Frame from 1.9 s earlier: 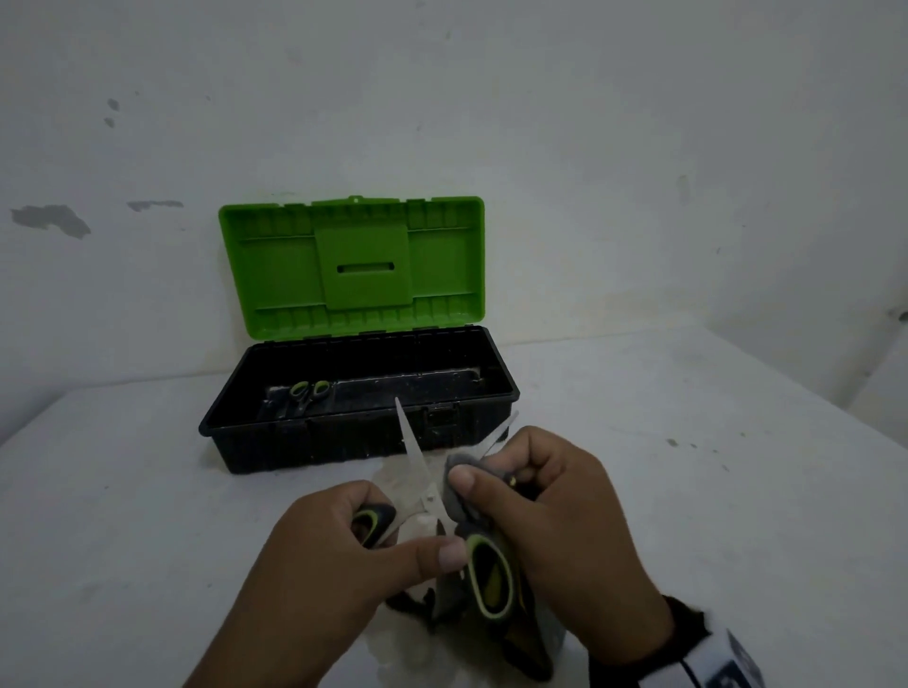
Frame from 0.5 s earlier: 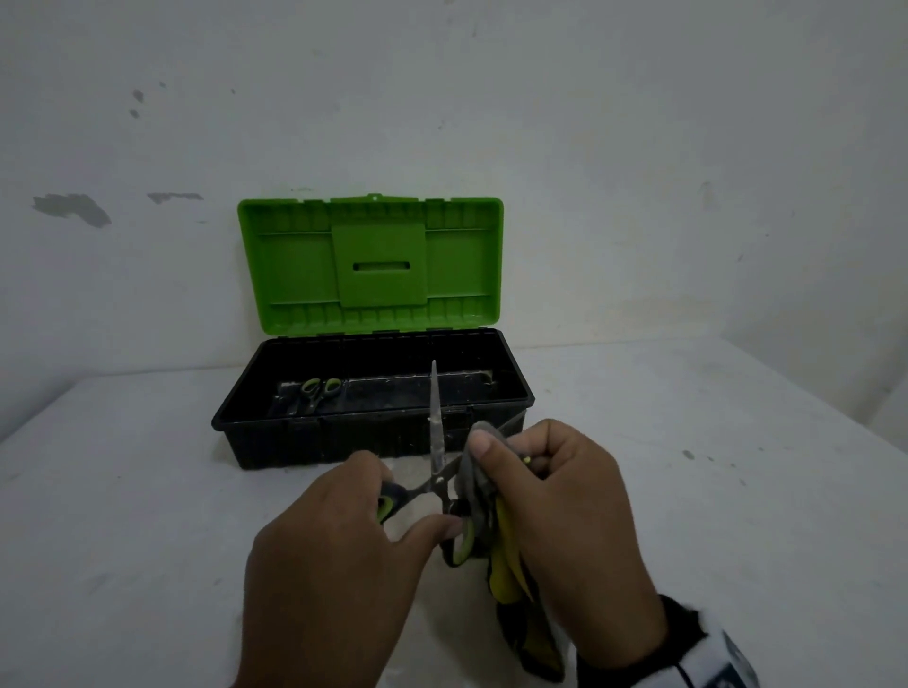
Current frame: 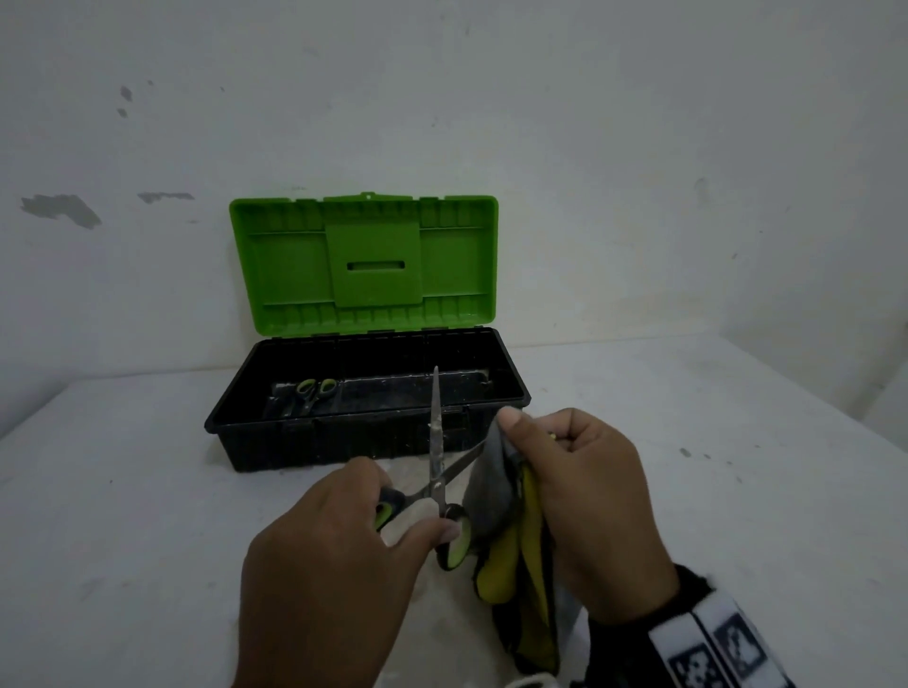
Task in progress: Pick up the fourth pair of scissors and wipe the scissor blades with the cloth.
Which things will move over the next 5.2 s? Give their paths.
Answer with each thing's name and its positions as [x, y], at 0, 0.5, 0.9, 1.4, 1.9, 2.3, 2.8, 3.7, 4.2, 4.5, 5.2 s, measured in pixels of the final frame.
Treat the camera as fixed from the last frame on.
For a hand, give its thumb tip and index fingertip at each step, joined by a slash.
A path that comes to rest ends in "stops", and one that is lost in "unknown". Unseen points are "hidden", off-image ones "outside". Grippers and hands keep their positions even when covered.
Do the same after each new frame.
scissors with black and green handles: [437, 485] [444, 485] [440, 499] [457, 503] [483, 529] [456, 544] [459, 547] [465, 524] [454, 519] [454, 514] [453, 527]
gray and yellow cloth: [518, 546] [513, 563] [539, 547] [579, 556] [556, 590] [540, 619] [534, 625] [533, 618] [507, 602] [511, 590] [545, 568]
left hand: [477, 562]/[405, 528] [489, 560]/[418, 522] [492, 577]/[408, 538] [415, 522]/[412, 521] [418, 478]/[449, 498] [374, 457]/[416, 478] [415, 450]/[439, 467] [434, 461]/[448, 481] [428, 473]/[435, 489] [418, 477]/[429, 474] [416, 483]/[437, 476]
right hand: [504, 414]/[512, 447] [496, 447]/[511, 480] [551, 415]/[559, 450] [618, 421]/[619, 454] [549, 487]/[560, 490] [501, 558]/[516, 535] [472, 567]/[501, 549] [494, 559]/[487, 539] [455, 524]/[496, 519] [477, 491]/[517, 506] [522, 433]/[566, 473]

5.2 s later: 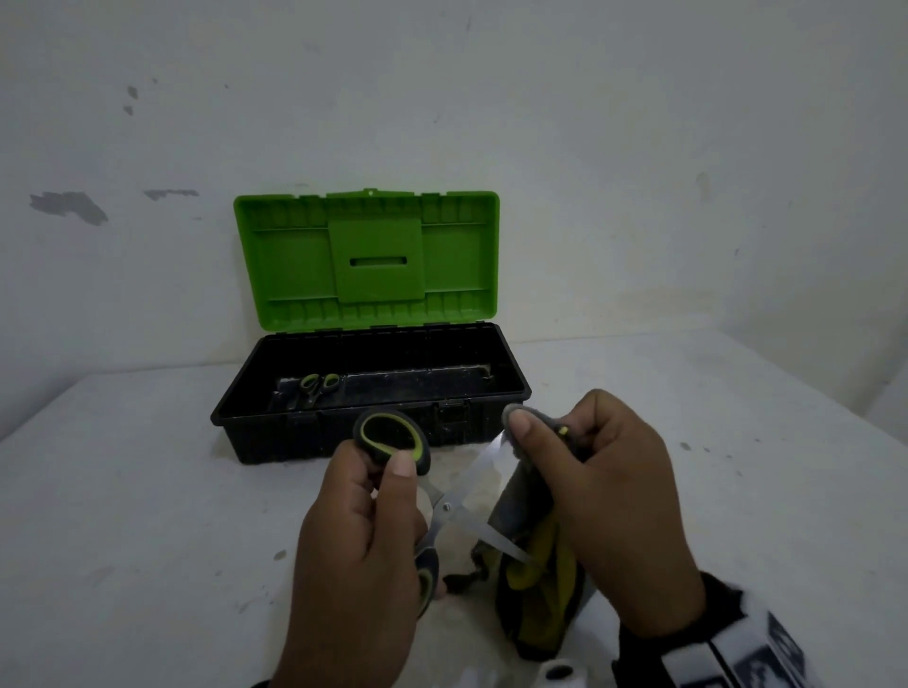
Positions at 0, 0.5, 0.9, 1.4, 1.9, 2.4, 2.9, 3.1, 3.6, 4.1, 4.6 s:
scissors with black and green handles: [445, 508] [433, 492] [448, 487] [442, 493] [435, 492] [449, 503] [416, 501] [421, 498] [414, 500] [392, 497] [404, 506]
gray and yellow cloth: [536, 550] [547, 532] [512, 563] [513, 556] [560, 533] [543, 532] [523, 572] [516, 591] [524, 551] [551, 527] [473, 581]
left hand: [409, 465]/[431, 460] [413, 465]/[421, 474] [457, 481]/[440, 497] [461, 499]/[435, 507] [454, 516]/[430, 503] [471, 534]/[446, 525] [382, 443]/[402, 473] [380, 441]/[409, 466] [367, 447]/[397, 466] [350, 444]/[378, 469] [376, 442]/[392, 464]
right hand: [516, 419]/[558, 459] [539, 396]/[582, 433] [473, 443]/[522, 475] [478, 426]/[529, 460] [530, 390]/[575, 420] [499, 411]/[543, 425] [452, 478]/[491, 475] [441, 484]/[487, 489] [468, 433]/[526, 460] [531, 386]/[578, 420] [403, 482]/[454, 487]

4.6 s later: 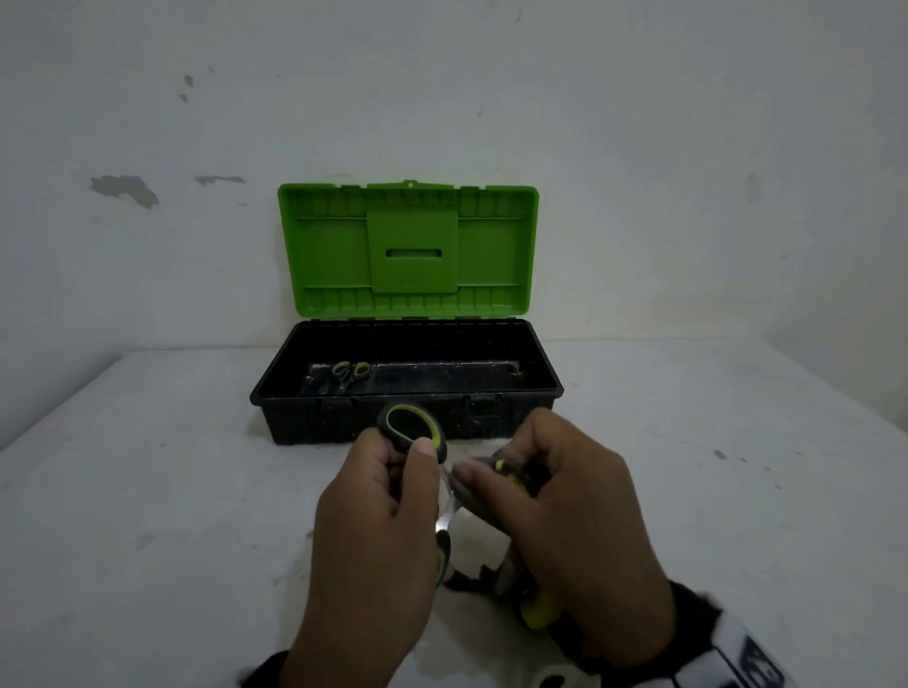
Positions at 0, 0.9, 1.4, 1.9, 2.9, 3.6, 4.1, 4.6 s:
scissors with black and green handles: [454, 499] [495, 529] [441, 496] [466, 508] [464, 521] [442, 482] [428, 480] [438, 485]
gray and yellow cloth: [522, 579] [573, 460] [524, 524] [531, 568] [584, 541] [510, 524] [501, 536] [494, 549]
left hand: [428, 433]/[442, 457] [466, 457]/[485, 508] [428, 436]/[438, 475] [471, 469]/[455, 493] [429, 461]/[433, 492] [396, 432]/[414, 458] [378, 439]/[397, 474] [389, 444]/[410, 472]
right hand: [453, 476]/[503, 484] [535, 348]/[577, 369] [527, 470]/[543, 484] [479, 517]/[466, 510] [563, 474]/[557, 488] [511, 447]/[522, 450] [500, 502]/[505, 491] [469, 505]/[472, 534]

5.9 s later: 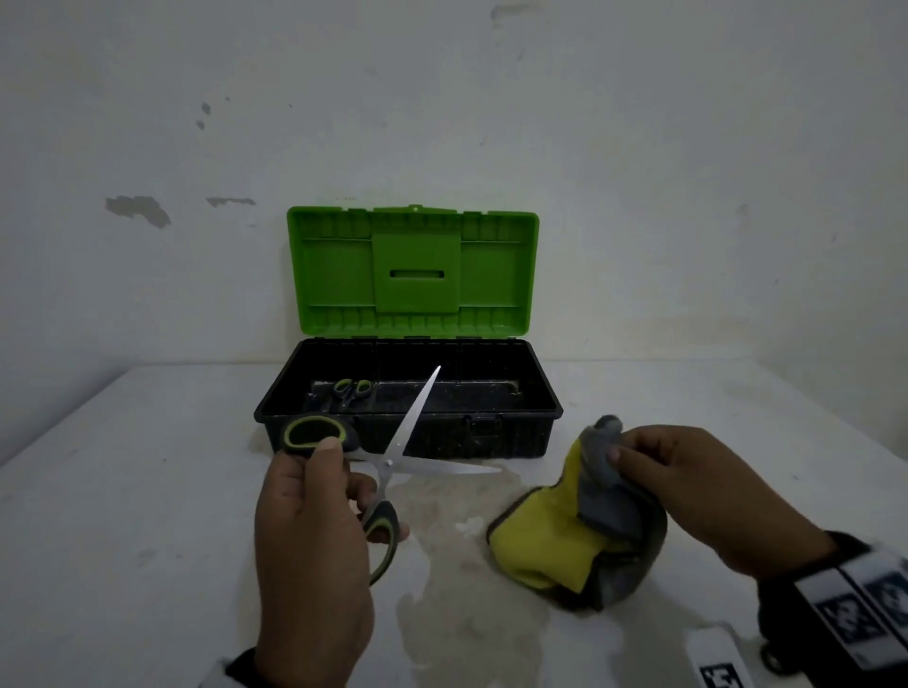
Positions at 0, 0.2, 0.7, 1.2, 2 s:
scissors with black and green handles: [387, 464] [399, 452] [436, 444] [435, 493] [435, 487]
gray and yellow cloth: [583, 525] [587, 535] [600, 511] stops
left hand: [327, 439]/[356, 451] [338, 434]/[364, 450] [376, 428]/[399, 447] [351, 495]/[370, 489] [420, 515]/[427, 497]
right hand: [606, 451]/[608, 483] [595, 460]/[617, 494] [442, 509]/[443, 537] [460, 525]/[466, 563] [436, 540]/[431, 565]

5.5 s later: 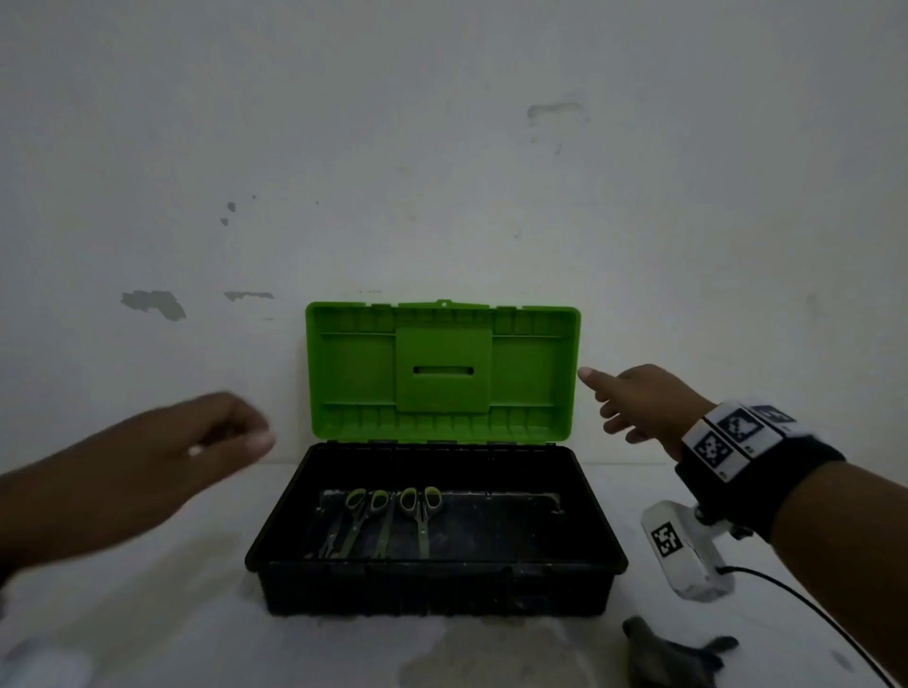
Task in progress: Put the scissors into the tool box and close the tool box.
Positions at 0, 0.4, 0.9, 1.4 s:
black toolbox with green lid: [440, 458] [437, 450] [438, 477] [442, 529]

